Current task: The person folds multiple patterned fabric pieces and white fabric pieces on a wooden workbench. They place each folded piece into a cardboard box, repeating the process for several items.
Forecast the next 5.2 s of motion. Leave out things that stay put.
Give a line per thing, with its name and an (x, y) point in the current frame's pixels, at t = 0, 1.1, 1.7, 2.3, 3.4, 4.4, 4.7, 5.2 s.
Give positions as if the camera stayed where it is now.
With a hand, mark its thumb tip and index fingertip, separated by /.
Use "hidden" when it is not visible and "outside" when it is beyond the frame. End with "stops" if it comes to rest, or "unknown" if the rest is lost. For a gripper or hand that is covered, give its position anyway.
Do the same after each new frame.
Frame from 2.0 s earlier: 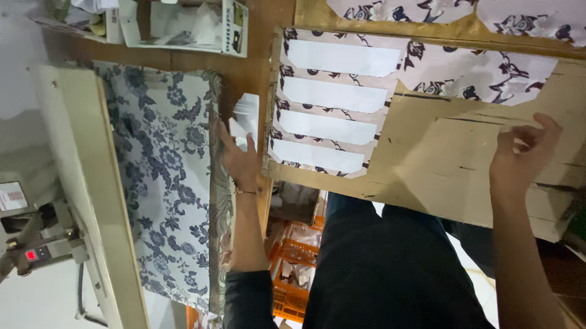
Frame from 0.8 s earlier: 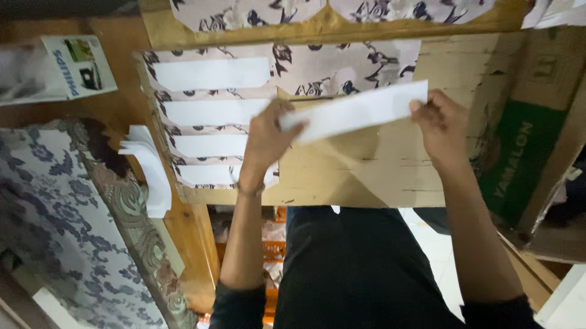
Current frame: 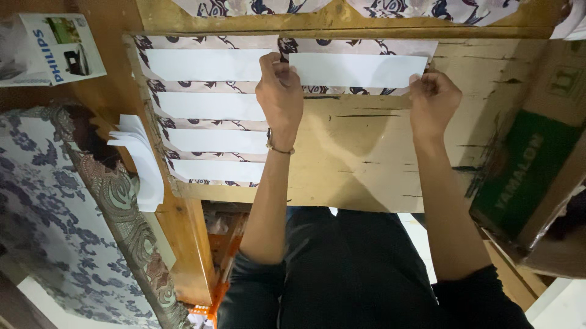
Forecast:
white fabric strip: (357, 70) (356, 63) (356, 65) (359, 46) stops
pink floral fabric piece: (252, 5) (252, 5) (252, 5) outside (286, 32) (346, 88) (350, 90) (362, 84)
left hand: (291, 69)/(280, 56) (292, 61)/(283, 62) (292, 53)/(283, 55) (212, 113)/(201, 120) (251, 63)/(231, 19) (292, 82)/(287, 76) (292, 82)/(280, 68) (292, 81)/(279, 68)
right hand: (414, 76)/(415, 82) (416, 71)/(418, 76) (417, 69)/(425, 75) outside (272, 78)/(259, 8) (403, 92)/(409, 91) (404, 93)/(408, 92) (412, 91)/(416, 92)

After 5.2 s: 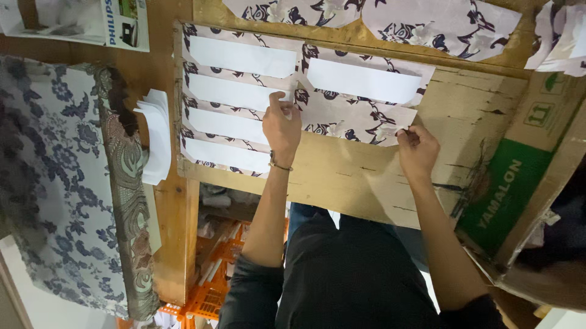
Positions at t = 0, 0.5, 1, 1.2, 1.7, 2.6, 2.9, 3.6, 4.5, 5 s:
white fabric strip: hidden hidden hidden hidden hidden hidden hidden (115, 161) (90, 178) (93, 168)
left hand: (294, 109)/(283, 95) (314, 110)/(300, 90) (354, 117)/(342, 84) (355, 117)/(342, 84) (358, 116)/(338, 83) (356, 117)/(334, 85) (349, 114)/(331, 86) (297, 174)/(280, 152) (122, 159)/(88, 154) (122, 158)/(96, 152)
right hand: (400, 132)/(404, 134) (399, 131)/(419, 109) (371, 121)/(384, 94) (371, 120)/(383, 93) (369, 119)/(381, 94) (366, 122)/(379, 96) (365, 124)/(377, 99) (346, 145)/(362, 119) (198, 174)/(193, 151) (198, 171)/(195, 148)

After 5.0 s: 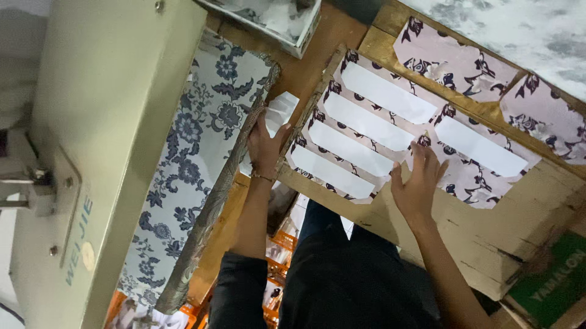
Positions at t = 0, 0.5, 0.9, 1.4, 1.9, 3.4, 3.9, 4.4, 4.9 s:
white fabric strip: (273, 126) (312, 161) (499, 241) (554, 230) (536, 186) (506, 154) (497, 153) (497, 154) (492, 118)
left hand: (287, 126)/(264, 111) (326, 157)/(322, 146) (460, 240)/(456, 228) (479, 198)/(480, 205) (483, 165)/(476, 163) (473, 131)/(467, 127) (466, 132)/(460, 127) (465, 133)/(462, 125) (454, 145)/(454, 137)
right hand: (395, 166)/(412, 144) (373, 184)/(389, 148) (484, 238)/(470, 226) outside (573, 205)/(568, 206) (540, 176)/(542, 181) (531, 176)/(533, 179) (537, 175)/(549, 177) (512, 86)/(536, 66)

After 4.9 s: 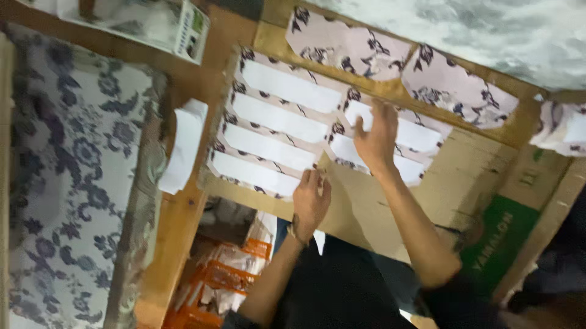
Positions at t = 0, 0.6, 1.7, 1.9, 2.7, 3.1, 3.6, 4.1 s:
pink floral fabric piece: (348, 47) (347, 54) (466, 127) (410, 139) (372, 176) stops
left hand: (326, 179)/(323, 172) (260, 149)/(255, 142) (456, 140)/(480, 109) (403, 133)/(406, 127) (328, 165)/(324, 164) stops
right hand: (361, 118)/(370, 100) (302, 41)/(303, 31) (441, 145)/(448, 102) (429, 179)/(436, 158) (409, 197)/(411, 195) (410, 196)/(414, 196) stops

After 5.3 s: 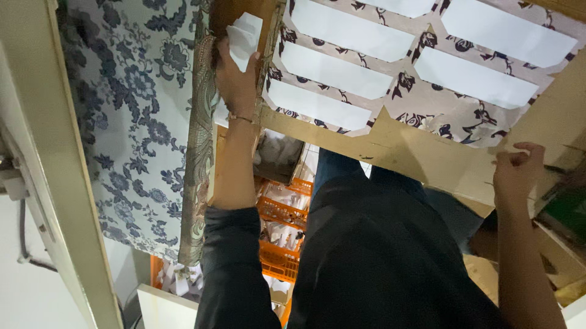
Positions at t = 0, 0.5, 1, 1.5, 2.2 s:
white fabric strip: (236, 66) (239, 62) (238, 64) (418, 152) (472, 140)
left hand: (256, 54)/(228, 41) (257, 57)/(239, 50) (243, 63)/(230, 52) (389, 163)/(392, 140) (398, 113)/(401, 116)
right hand: (502, 156)/(515, 150) (497, 141)/(510, 135) (493, 128)/(505, 119) (411, 162)/(415, 132) (512, 153)/(511, 152)

